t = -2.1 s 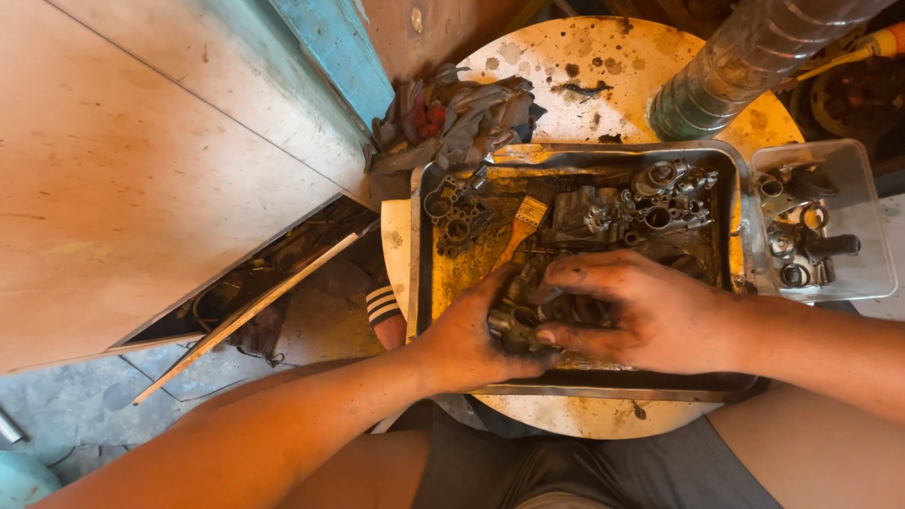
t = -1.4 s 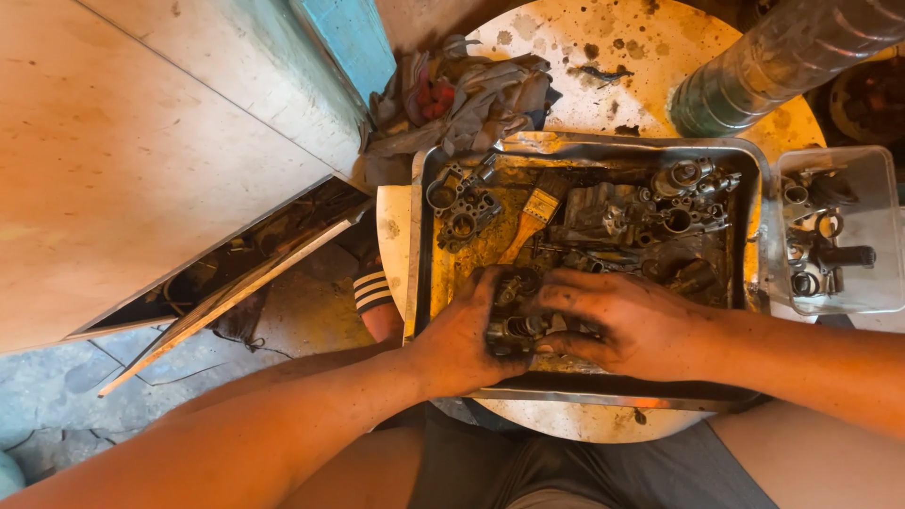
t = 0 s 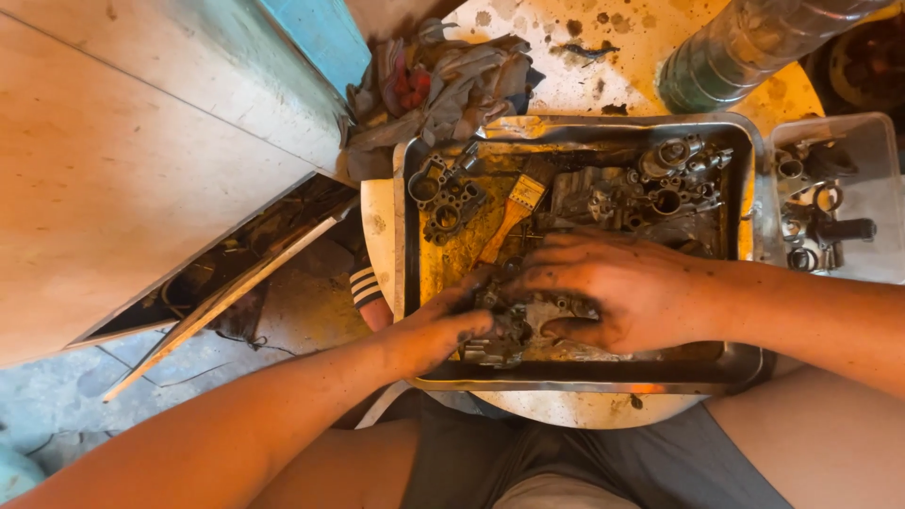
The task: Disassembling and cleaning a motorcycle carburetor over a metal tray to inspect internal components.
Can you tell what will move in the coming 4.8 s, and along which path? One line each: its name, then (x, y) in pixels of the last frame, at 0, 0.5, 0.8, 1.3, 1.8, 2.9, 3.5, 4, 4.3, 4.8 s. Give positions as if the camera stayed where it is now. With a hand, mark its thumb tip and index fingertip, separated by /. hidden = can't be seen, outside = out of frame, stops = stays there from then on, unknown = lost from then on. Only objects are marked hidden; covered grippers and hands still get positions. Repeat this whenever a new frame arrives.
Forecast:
silver carburetor with domed float bowl: (520, 320) (470, 360) (520, 431) (845, 420) (612, 324) (809, 188) (735, 229) (759, 241) (776, 246) (797, 234)
throttle slide assembly with spring and cap: hidden (406, 392) hidden outside (530, 410) (623, 294) (604, 302) hidden hidden hidden
left hand: (497, 316)/(497, 274) (357, 393)/(508, 290) unknown
right hand: (551, 324)/(510, 295) (588, 333)/(516, 272) (603, 443)/(577, 301) outside/(688, 299) (762, 490)/outside (830, 320)/outside (840, 349)/(889, 196) (821, 362)/outside (810, 363)/outside (816, 351)/outside

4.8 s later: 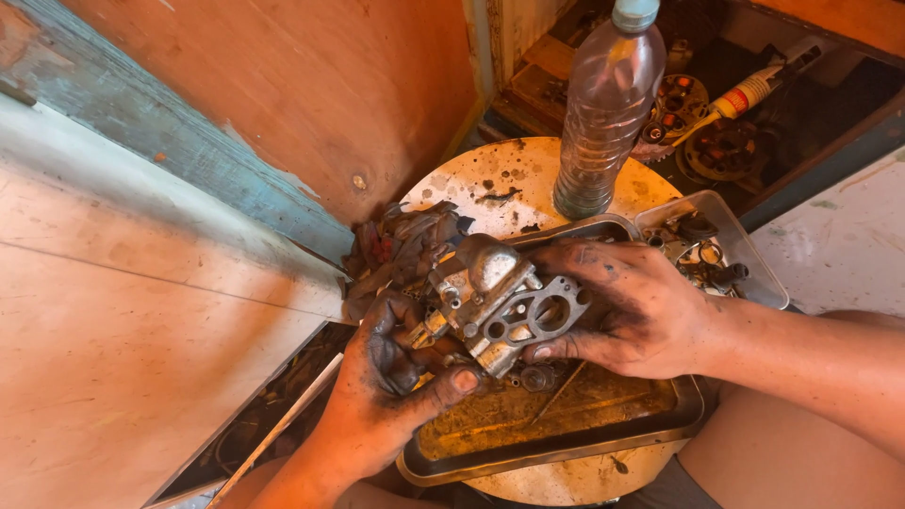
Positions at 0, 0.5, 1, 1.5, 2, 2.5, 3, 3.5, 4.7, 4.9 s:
silver carburetor with domed float bowl: (503, 301) (507, 296) (518, 284) (524, 284) (527, 286) (514, 306) (520, 277) (558, 250) (601, 367) (593, 366)
throttle slide assembly with spring and cap: hidden (456, 353) (450, 365) (453, 367) (464, 364) (453, 346) (443, 329) (433, 313) (364, 344) (368, 345)
left hand: (469, 373)/(424, 337) (475, 364)/(426, 320) (453, 382)/(396, 328) (454, 384)/(396, 337) (470, 384)/(404, 342) (499, 385)/(427, 340) (490, 356)/(424, 318) (394, 337)/(344, 307) (374, 379)/(373, 336) (381, 381)/(380, 334)
right hand: (540, 358)/(538, 258) (543, 348)/(538, 262) (550, 341)/(553, 248) (558, 340)/(558, 243) (567, 336)/(566, 255) (562, 359)/(553, 262) (566, 328)/(565, 238) (578, 294)/(566, 209) (622, 361)/(620, 354) (595, 358)/(590, 337)

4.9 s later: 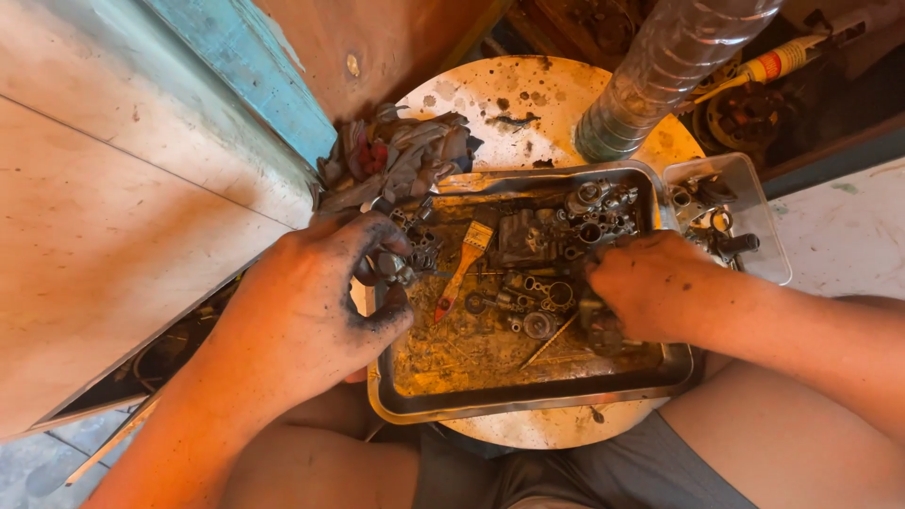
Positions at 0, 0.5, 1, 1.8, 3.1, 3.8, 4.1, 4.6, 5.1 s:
silver carburetor with domed float bowl: (605, 320) (608, 350) (579, 297) (515, 184) (473, 208) (499, 209) stops
throttle slide assembly with spring and cap: (385, 266) (386, 257) (382, 253) (375, 227) (535, 222) (553, 230) (593, 216) (801, 216) (842, 293)
grimy carburetor body with open slide bore: (420, 243) (420, 243) (420, 243) (420, 243) (415, 242) (430, 258) (426, 270) (532, 337) (583, 250)
dark flat carburetor part with round holes: (546, 293) (525, 286) (520, 302) (604, 326) stops
left hand: (397, 312)/(402, 254) (398, 303)/(397, 249) (403, 294)/(392, 240) (368, 252)/(356, 216) (440, 275)/(395, 193) (418, 303)/(419, 231) (427, 309)/(419, 225) (502, 361)/(546, 278) (588, 297)/(611, 168)
right hand: (617, 312)/(610, 289) (576, 323)/(530, 268) (534, 355)/(520, 292) (502, 230)/(513, 170) (516, 234)/(501, 185) (566, 240)/(540, 199) (589, 215)/(571, 167) (793, 256)/(855, 137) (882, 347)/(883, 285)

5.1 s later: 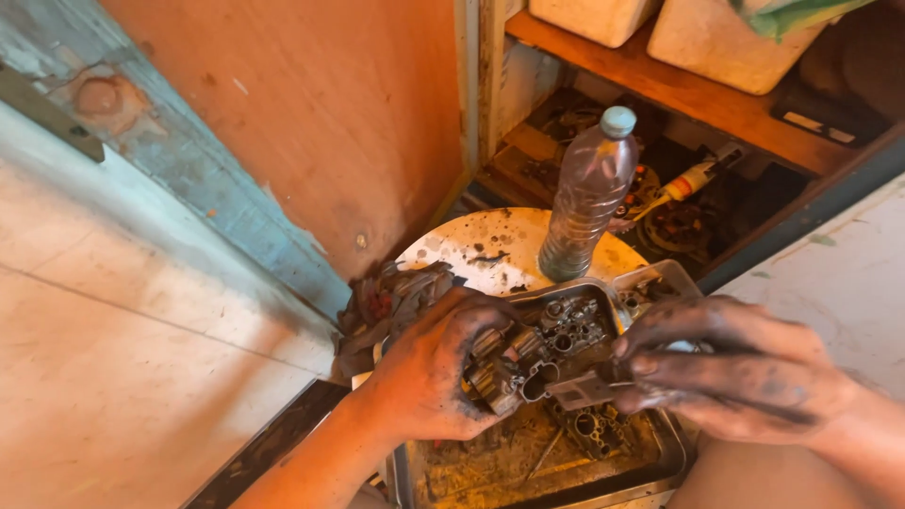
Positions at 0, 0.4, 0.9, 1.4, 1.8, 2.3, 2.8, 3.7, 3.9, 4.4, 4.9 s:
throttle slide assembly with spring and cap: (629, 376) (604, 370) (610, 374) (603, 375) (597, 376) (594, 351) (566, 363) (593, 351) (611, 340) (619, 393) (626, 420)
grimy carburetor body with open slide bore: (509, 368) (497, 372) (496, 373) (503, 373) (505, 375) (519, 390) (529, 441) (523, 442) (522, 455) (529, 482) (530, 489)
left hand: (521, 399)/(504, 319) (516, 395)/(493, 323) (521, 398)/(484, 320) (528, 404)/(493, 317) (533, 408)/(498, 326) (529, 409)/(534, 355) (519, 381)/(581, 395) (513, 389)/(533, 349) (510, 400)/(581, 386) (511, 417)/(605, 429) (517, 426)/(580, 394)
right hand: (660, 405)/(641, 370) (633, 407)/(610, 371) (657, 413)/(625, 374) (637, 411)/(609, 381) (601, 407)/(597, 372) (580, 372)/(562, 321) (553, 347)/(569, 346) (598, 334)/(596, 315) (650, 338)/(640, 296) (657, 403)/(673, 404) (678, 448)/(673, 436)

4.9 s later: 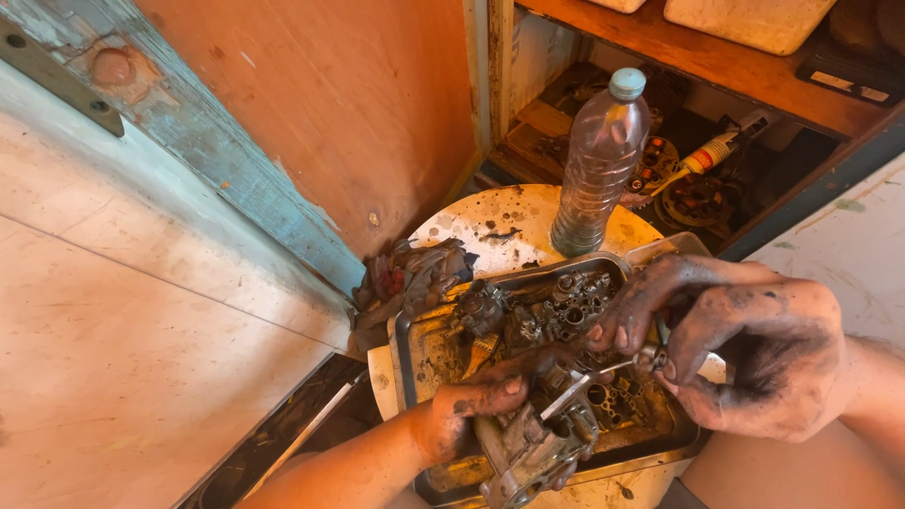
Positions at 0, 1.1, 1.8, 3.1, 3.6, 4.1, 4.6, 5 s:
throttle slide assembly with spring and cap: (622, 365) (610, 385) (611, 376) (583, 348) (574, 337) (572, 331) (563, 344) (572, 338)
grimy carburetor body with open slide bore: (534, 445) (530, 436) (527, 437) (535, 409) (528, 399) (512, 387) (493, 366) (481, 357)
left hand: (519, 381)/(585, 354) (519, 384)/(553, 398) (511, 385)/(561, 354) (525, 371)/(553, 319) (517, 359)/(552, 320) (520, 366)/(534, 320) (523, 381)/(497, 299) (524, 412)/(478, 295)
right hand: (672, 389)/(669, 380) (680, 408)/(675, 397) (680, 401)/(663, 384) (597, 374)/(586, 326) (589, 380)/(568, 304) (567, 349)/(560, 321) (560, 364)/(550, 336) (584, 357)/(564, 320)

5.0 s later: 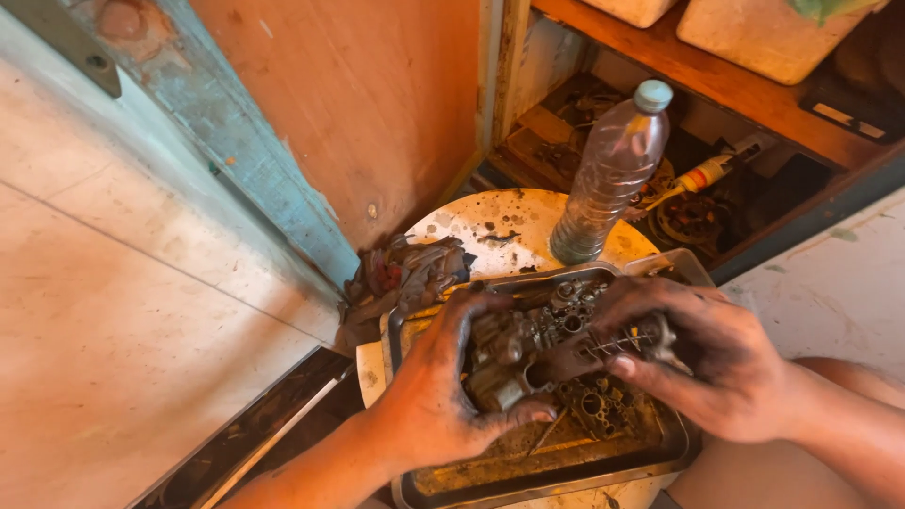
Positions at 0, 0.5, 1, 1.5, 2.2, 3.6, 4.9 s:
throttle slide assembly with spring and cap: (605, 348) (593, 403) (567, 447) (550, 469) (549, 462) (520, 411) (539, 374)
grimy carburetor body with open slide bore: (505, 362) (458, 412) (448, 434) (452, 442) (451, 439) (467, 409) (479, 398)
left hand: (547, 421)/(505, 297) (496, 445)/(452, 362) (453, 503)/(460, 394) (433, 502)/(469, 401) (439, 489)/(468, 396) (507, 464)/(473, 360) (514, 450)/(486, 360)
right hand: (618, 368)/(597, 329) (598, 423)/(592, 377) (608, 490)/(576, 433) (607, 494)/(572, 462) (603, 508)/(559, 469) (522, 442)/(528, 407) (549, 375)/(528, 367)

